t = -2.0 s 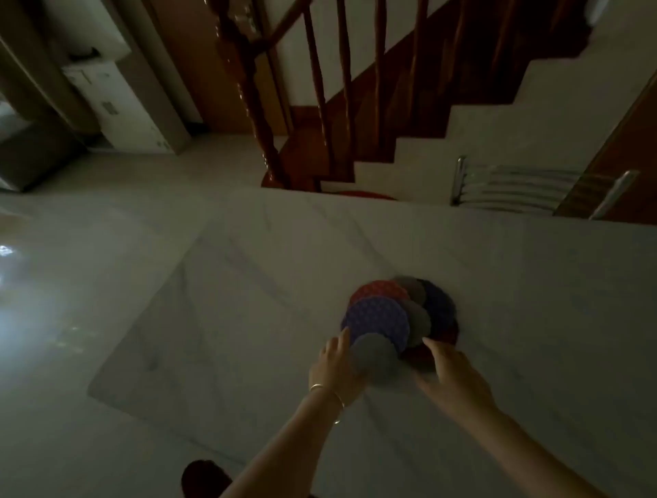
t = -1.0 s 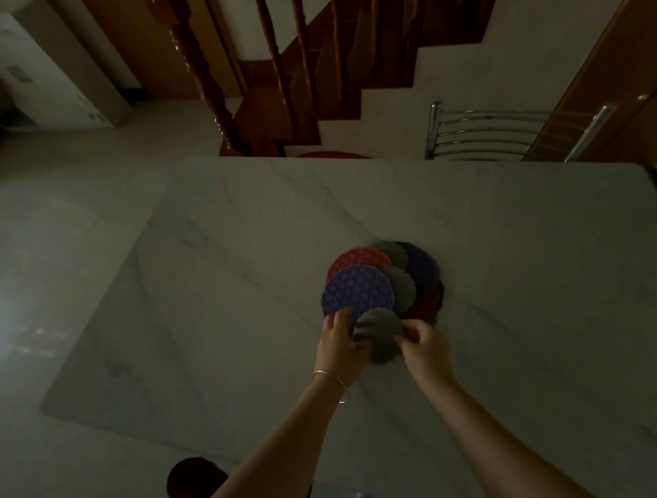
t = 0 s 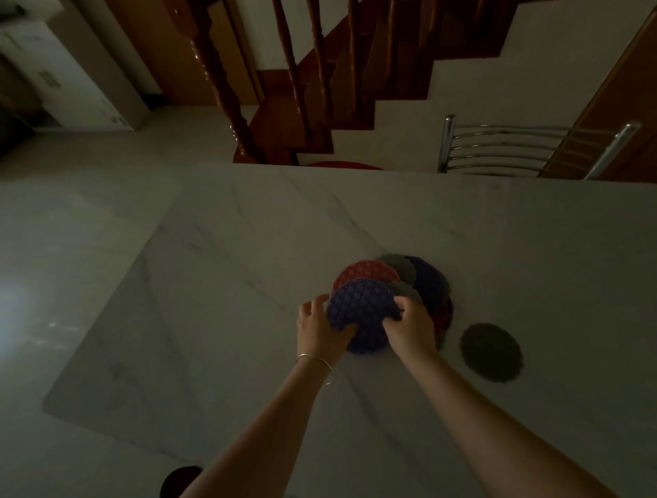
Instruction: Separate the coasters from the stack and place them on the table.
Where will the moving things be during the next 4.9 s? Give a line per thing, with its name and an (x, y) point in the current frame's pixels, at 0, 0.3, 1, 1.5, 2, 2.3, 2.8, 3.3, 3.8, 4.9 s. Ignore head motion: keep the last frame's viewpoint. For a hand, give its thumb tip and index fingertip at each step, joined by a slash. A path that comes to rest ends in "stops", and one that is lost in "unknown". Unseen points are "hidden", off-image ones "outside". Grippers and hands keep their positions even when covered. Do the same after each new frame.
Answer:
blue patterned coaster: (364, 315) (356, 316) (336, 323) (324, 338) (317, 341) (316, 339) (296, 345) (297, 346) (297, 346) hidden
small grey scalloped coaster: (407, 295) (407, 295) (407, 295) (407, 295) (397, 308) (472, 309) (486, 336) stops
red patterned coaster: (365, 273) (365, 273) (365, 273) (365, 273) (365, 273) (365, 273) (365, 273) (357, 296) (351, 296) (291, 338)
left hand: (355, 324)/(328, 295) (349, 329)/(323, 303) (300, 323)/(313, 325) (293, 353)/(295, 332) (289, 354)/(289, 334) (288, 351)/(289, 329) (270, 359)/(268, 340) (272, 352)/(270, 340) (272, 350)/(272, 341) (267, 345)/(271, 338)
right hand: (389, 315)/(396, 294) (378, 307)/(396, 294) (360, 308)/(360, 301) (360, 324)/(363, 319) (386, 312)/(414, 287) (494, 308)/(504, 307) (396, 288)/(408, 280) (373, 305)/(412, 283) (370, 299)/(394, 272) (323, 334)/(328, 318)

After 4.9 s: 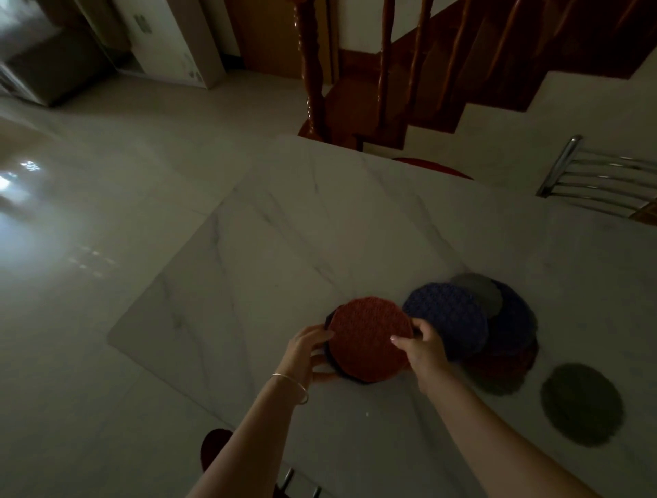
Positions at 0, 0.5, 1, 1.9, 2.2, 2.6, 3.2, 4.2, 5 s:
blue patterned coaster: (446, 320) (442, 321) (437, 318) (364, 346) (364, 343) (365, 340) (367, 342) (367, 344) (375, 344)
small grey scalloped coaster: (477, 293) (477, 293) (477, 293) (477, 293) (477, 293) (475, 296) (459, 329) (472, 344) (596, 396)
small grey scalloped coaster: hidden hidden hidden (462, 326) (462, 326) (462, 326) (462, 326) (497, 355) hidden
left hand: (334, 337)/(337, 330) (336, 353)/(335, 329) (337, 351)/(334, 332) (339, 353)/(335, 333) (339, 347)/(334, 325) (341, 344)/(337, 323) (342, 347)/(338, 326) (342, 349)/(338, 330) (349, 348)/(344, 327)
right hand: (391, 340)/(398, 325) (433, 332)/(475, 299) (456, 311)/(466, 288) (435, 323)/(443, 306) (462, 305)/(495, 281) (460, 313)/(503, 288) (458, 330)/(470, 311) (472, 347)/(487, 320) (531, 337)/(552, 322)

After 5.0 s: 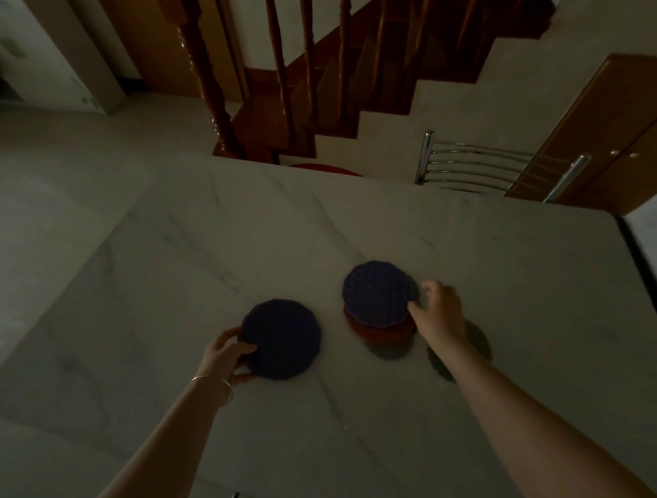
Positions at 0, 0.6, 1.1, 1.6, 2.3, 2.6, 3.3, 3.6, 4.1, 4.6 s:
blue patterned coaster: (379, 294) (367, 291) (366, 288) (272, 330) (283, 330) stops
small grey scalloped coaster: hidden hidden hidden (389, 289) (389, 288) (389, 287) (431, 315) (453, 329) stops
red patterned coaster: (380, 331) (380, 331) (380, 331) (380, 331) (380, 331) (380, 331) (380, 331) (380, 331) (333, 286) (314, 277)
left hand: (256, 349)/(251, 330) (258, 346)/(255, 326) (259, 342)/(257, 326) (245, 330)/(255, 330) (262, 336)/(260, 323) (261, 337)/(260, 325) (263, 331)/(262, 318) stops
right hand: (410, 302)/(426, 286) (372, 313)/(403, 275) (383, 293)/(398, 258) (295, 324)/(304, 303) (383, 302)/(413, 277) (386, 298)/(411, 266) (433, 310)/(448, 297) (370, 319)/(405, 290) (371, 319)/(408, 287) (371, 296)/(393, 276)

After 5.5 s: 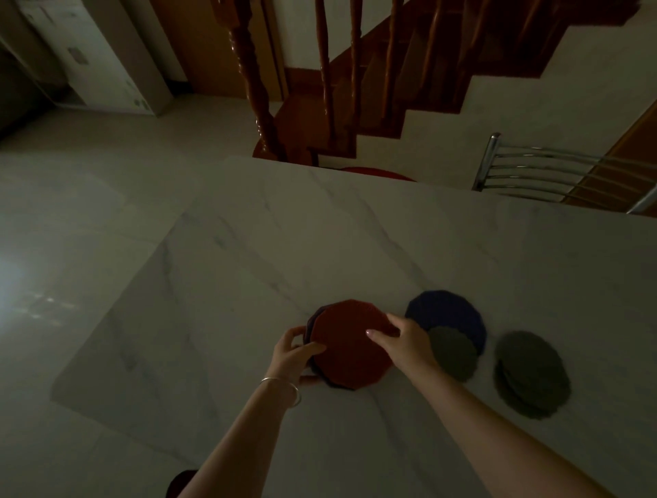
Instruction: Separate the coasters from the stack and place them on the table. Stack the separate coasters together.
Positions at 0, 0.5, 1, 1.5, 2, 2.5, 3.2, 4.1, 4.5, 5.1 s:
red patterned coaster: (352, 343) (355, 343) (356, 344) (357, 341) (356, 342) (337, 354) (362, 302) outside outside outside
small grey scalloped coaster: (451, 353) (448, 353) (494, 359) (536, 369) stops
blue patterned coaster: (446, 318) (446, 318) (446, 318) (446, 318) (440, 332) (378, 330) (405, 328) outside outside outside
left hand: (326, 348)/(317, 331) (331, 345)/(321, 328) (332, 347)/(322, 329) (331, 343)/(322, 323) (331, 345)/(322, 325) (329, 325)/(325, 324) (372, 327)/(359, 299) outside outside outside
right hand: (366, 330)/(384, 314) (429, 372)/(461, 331) (500, 340)/(504, 338) (468, 328)/(487, 311) (441, 336)/(482, 316) (403, 314)/(411, 310) (417, 321)/(410, 311) outside outside outside

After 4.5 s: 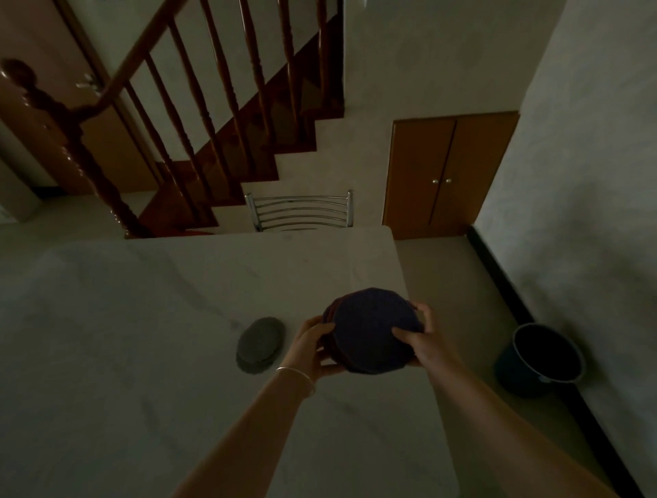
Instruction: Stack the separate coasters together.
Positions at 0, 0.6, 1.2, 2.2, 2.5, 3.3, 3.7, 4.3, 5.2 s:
blue patterned coaster: hidden hidden hidden hidden hidden (244, 415) (215, 427) (223, 431) (147, 409)
red patterned coaster: (330, 323) (329, 309) (314, 330) (336, 333) (334, 356) (307, 416) (315, 417) (305, 422) (305, 422)
blue patterned coaster: (376, 330) (372, 308) (371, 295) (373, 306) stops
left hand: (337, 327)/(334, 318) (322, 306)/(321, 299) (288, 329)/(285, 322) (307, 333)/(306, 324) (300, 352)/(299, 342) (219, 416)/(223, 400) (177, 433)/(179, 419) (188, 437)/(188, 423) (95, 428)/(113, 403)
right hand: (389, 326)/(403, 306) (390, 306)/(401, 294) (383, 298)/(391, 291) (358, 323)/(366, 316) (356, 349)/(365, 347) (339, 418)/(339, 412) (333, 430)/(341, 413) (317, 449)/(330, 420) (168, 401)/(197, 391)

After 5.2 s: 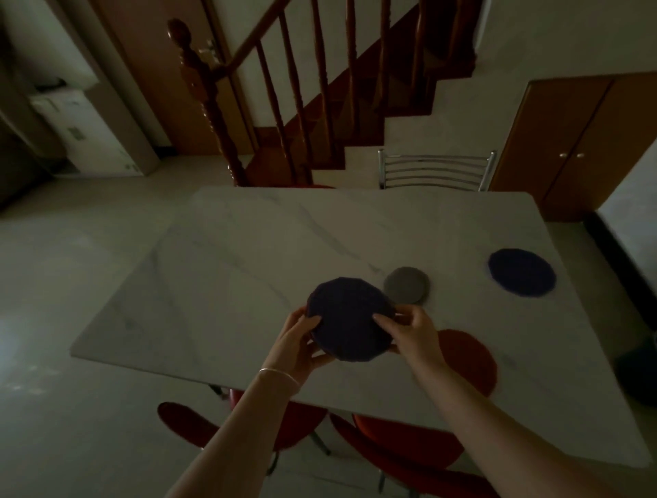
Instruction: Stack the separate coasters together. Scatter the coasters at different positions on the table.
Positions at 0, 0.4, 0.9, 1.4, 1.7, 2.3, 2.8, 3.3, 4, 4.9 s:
red patterned coaster: hidden hidden (168, 277) hidden hidden hidden (119, 253) (52, 243) (100, 210) (164, 203)
blue patterned coaster: hidden hidden (183, 296) (153, 298) (156, 302) (180, 293) (154, 267) (96, 256) (168, 239) (171, 249)
blue patterned coaster: (350, 318) (255, 306) (240, 295) (236, 313) (235, 316) stops
left hand: (324, 321)/(322, 307) (219, 302)/(229, 292) (169, 294)/(173, 290) (125, 299)/(130, 295) (128, 304)/(134, 299) (153, 292)/(157, 289) (120, 266)/(132, 264) (50, 251)/(48, 245) (84, 211)/(84, 207) (157, 194)/(168, 192)
right hand: (373, 313)/(390, 311) (270, 304)/(288, 304) (253, 294)/(262, 294) (246, 315)/(249, 315) (249, 318)/(254, 316) (239, 323)/(255, 308) (172, 255)/(189, 252) (109, 246)/(120, 249) (170, 240)/(179, 243) (159, 261)/(166, 266)

